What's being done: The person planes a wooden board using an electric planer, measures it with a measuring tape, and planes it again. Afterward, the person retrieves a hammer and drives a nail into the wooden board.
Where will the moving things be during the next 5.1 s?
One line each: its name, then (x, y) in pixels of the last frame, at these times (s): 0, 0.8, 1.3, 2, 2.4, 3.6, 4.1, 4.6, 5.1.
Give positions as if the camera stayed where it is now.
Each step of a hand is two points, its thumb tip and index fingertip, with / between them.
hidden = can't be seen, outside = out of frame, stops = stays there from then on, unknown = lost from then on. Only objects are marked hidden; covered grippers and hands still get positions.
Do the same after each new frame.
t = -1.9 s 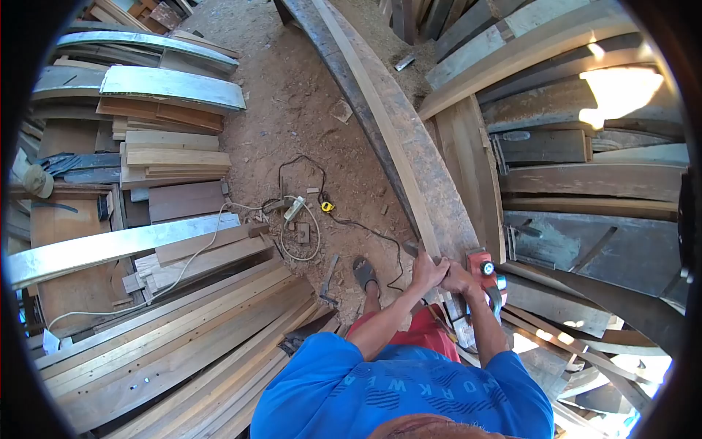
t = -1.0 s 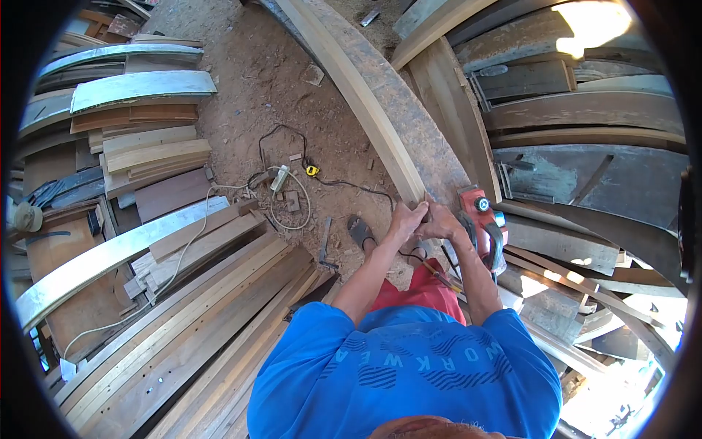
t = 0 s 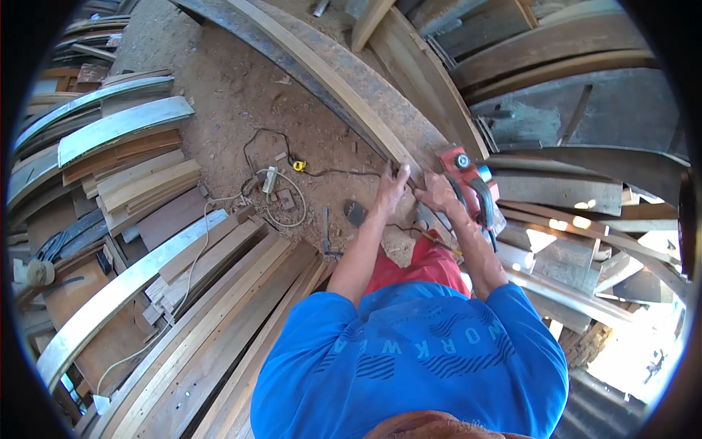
long pale wooden board: (338, 86) (287, 85) (279, 99) (317, 98) (335, 92) (332, 76) (312, 96) (284, 95) (261, 87)
red electric planer: (471, 187) (471, 187) (471, 187) (469, 184) (483, 214) (484, 211) (470, 187) (467, 197) (467, 197)
left hand: (411, 167)/(396, 159) (392, 201)/(378, 183) (374, 217)/(373, 209) (380, 193)/(383, 193) (392, 162)/(393, 168) (441, 156)/(434, 143) (377, 175)/(365, 179) (366, 189)/(369, 191) (368, 205)/(398, 193)
right hand: (418, 192)/(426, 181) (389, 221)/(394, 206) (382, 213)/(385, 216) (472, 207)/(479, 198) (493, 238)/(496, 233) (492, 237)/(495, 230) (477, 213)/(478, 208) (403, 195)/(404, 181) (399, 229)/(407, 214)

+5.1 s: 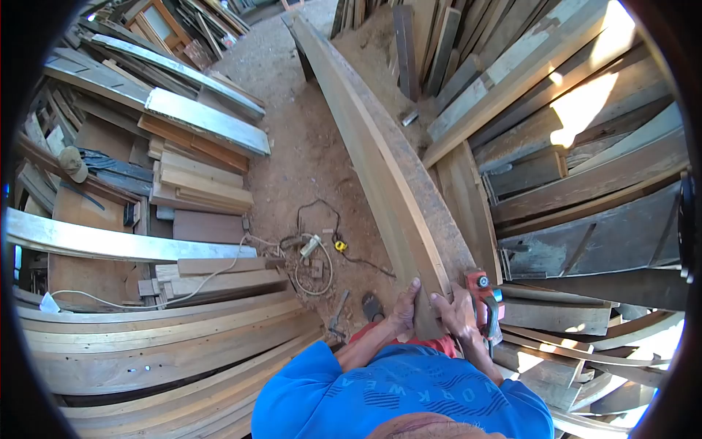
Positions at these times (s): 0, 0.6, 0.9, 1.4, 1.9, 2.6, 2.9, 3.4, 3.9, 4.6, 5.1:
long pale wooden board: (378, 170) (337, 142) (333, 125) (332, 121) (346, 113) (317, 147) (334, 167) (375, 92) (394, 74) (279, 147) (276, 148)
left hand: (415, 279)/(435, 280) (277, 258)/(347, 246) (270, 241)/(334, 228) (277, 225)/(348, 201) (263, 230)/(336, 195) (241, 217)/(321, 182) (276, 226)/(363, 194) (224, 212)/(322, 117) (202, 215)/(322, 101) (216, 179)/(296, 128) (257, 157)/(326, 119)
right hand: (435, 296)/(441, 292) (333, 381)/(372, 351) (336, 378)/(363, 347) (340, 383)/(373, 341) (349, 375)/(353, 368) (363, 379)/(303, 368) (370, 425)/(334, 427) (392, 436)/(516, 376) (394, 438)/(595, 334) (372, 376)/(408, 357) (450, 268)/(444, 227)

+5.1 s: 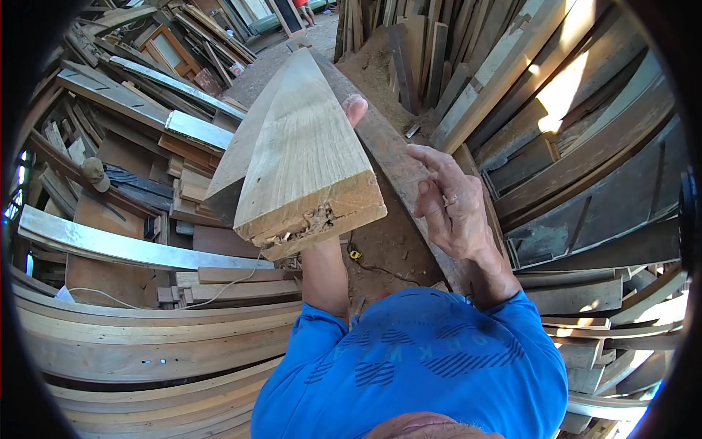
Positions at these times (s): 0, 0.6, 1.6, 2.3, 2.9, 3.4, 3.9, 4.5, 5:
long pale wooden board: (294, 148) (387, 87) (404, 157) (422, 188) (401, 163) stops
red electric planer: (463, 297) (463, 297) (497, 300) (511, 277) (446, 207) (450, 232) (432, 228) (415, 183) (439, 223)
left hand: (288, 127)/(334, 95) (269, 146)/(322, 88) (382, 199)/(422, 181) (453, 279)/(444, 278) (483, 318)/(485, 311) (407, 320)/(406, 307) (394, 320)/(390, 310) (391, 306)/(387, 300) (401, 310)/(397, 302)
right hand: (429, 188)/(415, 152) (459, 211)/(460, 199) (492, 295)/(496, 293) (514, 276)/(517, 276) (457, 201)/(454, 204) (456, 225)/(454, 236) (433, 226)/(435, 230) (414, 178)/(419, 190) (441, 220)/(444, 214)

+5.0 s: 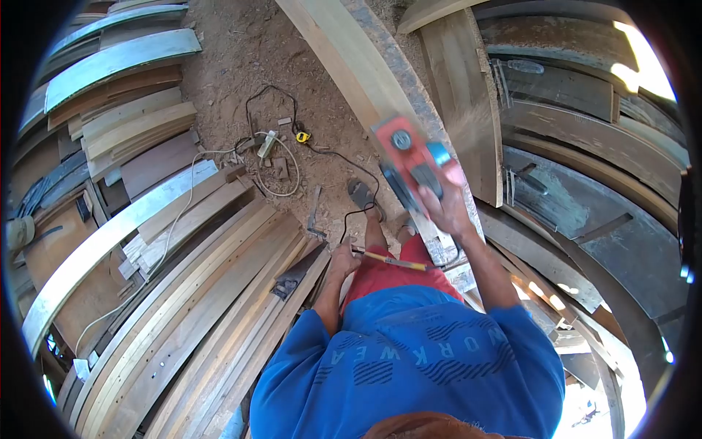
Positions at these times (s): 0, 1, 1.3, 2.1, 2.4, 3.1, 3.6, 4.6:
long pale wooden board: (360, 75) (360, 75) (360, 75) (391, 121) (369, 125) (346, 158) (368, 144) (361, 144)
red electric planer: (416, 168) (390, 145) (408, 117) (498, 261) (493, 258) (473, 247) (467, 247) (463, 245)
left hand: (358, 255)/(353, 240) (357, 256)/(350, 243) (372, 220)/(353, 208) (453, 185)/(419, 148) (435, 195)/(394, 163) (400, 242)/(378, 235) (415, 234)/(392, 221) (385, 201)/(369, 183)
right hand: (420, 189)/(426, 165) (390, 166)/(396, 145) (440, 121)/(423, 121) (511, 275)/(501, 278) (505, 275)/(495, 271) (477, 264)/(477, 267) (466, 269)/(471, 255) (500, 252)/(509, 232)

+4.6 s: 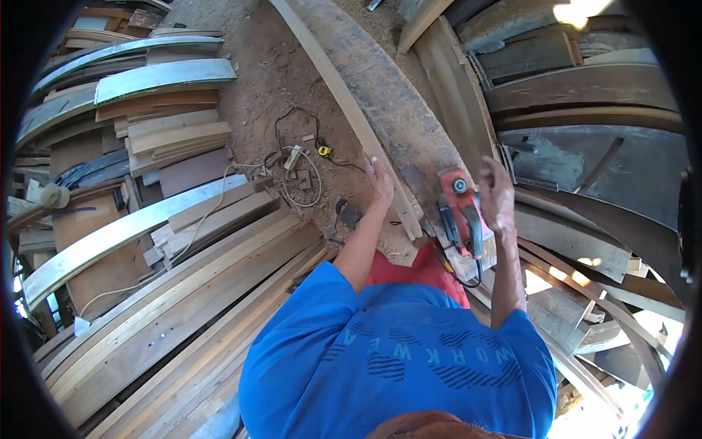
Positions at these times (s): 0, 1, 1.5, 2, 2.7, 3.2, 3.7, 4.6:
long pale wooden board: (351, 110) (329, 97) (311, 75) (288, 46) (328, 91) stops
yellow and black tape measure: (325, 150) (325, 150) (325, 150) (325, 150) (325, 150) (327, 149) (318, 157) (340, 180)
left hand: (375, 157)/(364, 150) (311, 226)/(313, 227) (311, 226)/(314, 228) (300, 188)/(301, 192) (312, 154)/(310, 149) (332, 149)/(329, 143) (319, 159)/(317, 155) (333, 185)/(347, 183)
right hand: (482, 179)/(486, 161) (374, 160)/(393, 153) (371, 161)/(388, 151) (330, 88)/(344, 76) (330, 87)/(340, 72) (348, 95)/(354, 83) (337, 92)/(347, 72) (338, 182)/(351, 168)

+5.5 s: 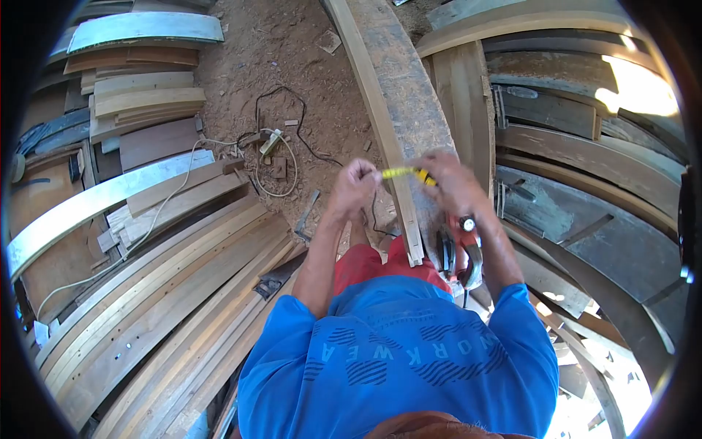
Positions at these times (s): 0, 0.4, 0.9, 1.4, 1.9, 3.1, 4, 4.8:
long pale wooden board: (377, 110) (377, 110) (377, 110) (377, 110) (377, 110) (318, 57) (389, 118) (229, 25)
yellow and black tape measure: (426, 178) (435, 114) (437, 112) (368, 170) (285, 228) (285, 256) hidden hidden
left hand: (379, 173)/(376, 172) (376, 127)/(372, 126) (376, 126)/(374, 126) (353, 167)/(370, 162) (301, 233)/(288, 228) (369, 220)/(368, 209) outside unknown
right hand: (427, 186)/(415, 163) (434, 130)/(421, 111) (435, 132)/(420, 111) (374, 194)/(364, 152) (409, 185)/(417, 156) (386, 234)/(387, 223) outside unknown

